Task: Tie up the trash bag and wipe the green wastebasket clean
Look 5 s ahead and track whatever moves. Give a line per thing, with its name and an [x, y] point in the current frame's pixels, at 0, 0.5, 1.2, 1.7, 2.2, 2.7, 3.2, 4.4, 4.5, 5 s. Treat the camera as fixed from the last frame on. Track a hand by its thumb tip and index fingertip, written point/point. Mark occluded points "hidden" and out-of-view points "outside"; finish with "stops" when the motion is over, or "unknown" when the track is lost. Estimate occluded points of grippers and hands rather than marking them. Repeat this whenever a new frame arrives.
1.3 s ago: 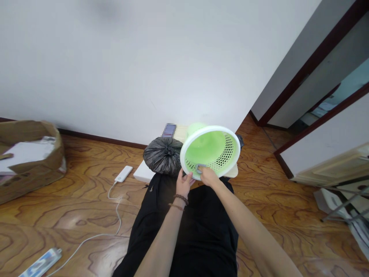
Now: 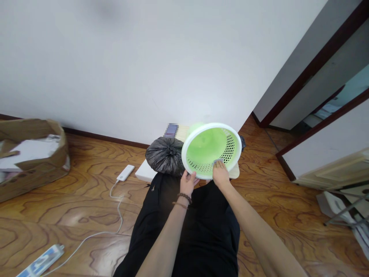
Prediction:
small gray cloth: [217, 162] [202, 168] [211, 165] [214, 167] [217, 165] [223, 162] [222, 161] [207, 164] [206, 164] [221, 155]
left hand: [196, 172]/[192, 168] [196, 173]/[193, 170] [199, 163]/[194, 160] [197, 163]/[197, 160] [202, 166]/[201, 164] [204, 175]/[201, 171] [202, 176]/[200, 171] [201, 174]/[195, 164] [201, 174]/[195, 163] [197, 174]/[192, 162]
right hand: [215, 168]/[214, 163] [204, 174]/[199, 167] [212, 174]/[208, 165] [213, 172]/[214, 170] [216, 172]/[216, 166] [222, 168]/[220, 164] [218, 168]/[219, 164] [210, 167]/[209, 168] [211, 167]/[210, 167] [224, 159]/[221, 157]

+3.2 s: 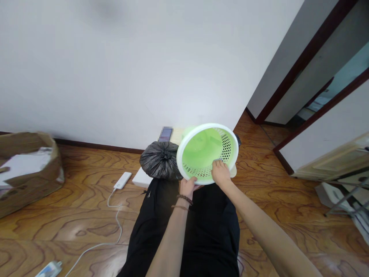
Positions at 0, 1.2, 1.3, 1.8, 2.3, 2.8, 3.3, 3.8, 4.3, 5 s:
small gray cloth: [217, 162] [201, 166] [200, 166] [216, 156] [198, 169] [219, 158] [203, 169] [214, 162] [200, 173] [214, 158]
left hand: [198, 178]/[195, 173] [195, 176]/[189, 166] [195, 176]/[189, 166] [191, 176]/[186, 165] [194, 177]/[189, 168] [193, 177]/[188, 166] [196, 177]/[191, 168] [194, 177]/[188, 166] [196, 178]/[191, 170] [193, 171]/[189, 166]
right hand: [213, 169]/[214, 165] [205, 169]/[204, 170] [206, 168]/[205, 169] [218, 159]/[216, 158] [201, 173]/[197, 171] [219, 163]/[216, 160] [204, 173]/[201, 170] [216, 165]/[214, 163] [200, 176]/[198, 172] [219, 160]/[216, 159]

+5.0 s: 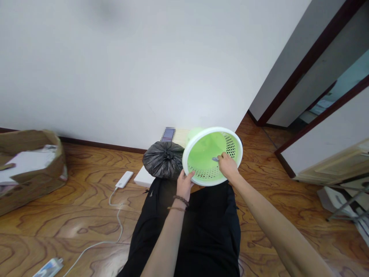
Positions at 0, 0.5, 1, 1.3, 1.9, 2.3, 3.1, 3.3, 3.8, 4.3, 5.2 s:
small gray cloth: [216, 159] [216, 163] [214, 166] [213, 169] [212, 171] [212, 169] [206, 171] [208, 169] [212, 170] [198, 170] [207, 172]
right hand: [221, 161]/[219, 160] [216, 169]/[214, 168] [216, 168]/[213, 166] [214, 170]/[212, 166] [213, 169]/[216, 171] [218, 171]/[215, 170] [210, 186]/[204, 171] [211, 180]/[205, 170] [211, 176]/[212, 170] [200, 173]/[199, 175] [212, 173]/[209, 173]

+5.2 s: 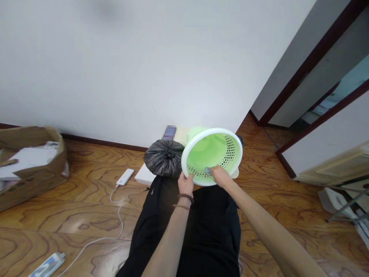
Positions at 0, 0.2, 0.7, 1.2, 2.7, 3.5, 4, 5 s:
small gray cloth: [208, 171] [217, 160] [213, 167] [209, 170] [205, 173] [213, 168] [212, 170] [211, 171]
right hand: [212, 172]/[210, 172] [220, 162]/[219, 162] [213, 171]/[213, 168] [212, 174]/[209, 175] [208, 174]/[205, 172] [215, 175]/[216, 173] [216, 174]/[214, 174] [218, 175]/[214, 174]

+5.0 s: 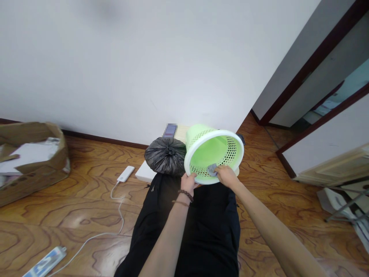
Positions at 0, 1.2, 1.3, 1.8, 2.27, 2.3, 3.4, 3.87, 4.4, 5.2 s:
small gray cloth: [212, 169] [209, 169] [205, 170] [210, 167] [217, 161] [217, 162] [213, 169] [211, 170] [204, 173] [206, 172]
right hand: [219, 173]/[215, 172] [213, 173]/[209, 170] [210, 176]/[204, 171] [215, 170]/[212, 169] [223, 165]/[218, 161] [222, 167]/[218, 163] [217, 174]/[214, 173] [215, 174]/[214, 175] [209, 178]/[205, 175] [210, 177]/[204, 173]

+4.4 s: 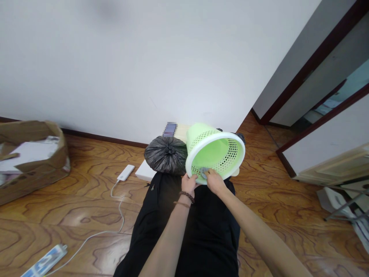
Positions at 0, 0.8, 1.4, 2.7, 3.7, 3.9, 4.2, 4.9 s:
small gray cloth: [204, 172] [206, 171] [207, 167] [207, 172] [215, 163] [219, 161] [212, 171] [216, 168]
right hand: [209, 177]/[205, 174] [210, 176]/[204, 172] [212, 171]/[207, 164] [210, 173]/[209, 171] [217, 165]/[217, 162] [221, 165]/[221, 161] [214, 175]/[214, 170] [220, 171]/[218, 169]

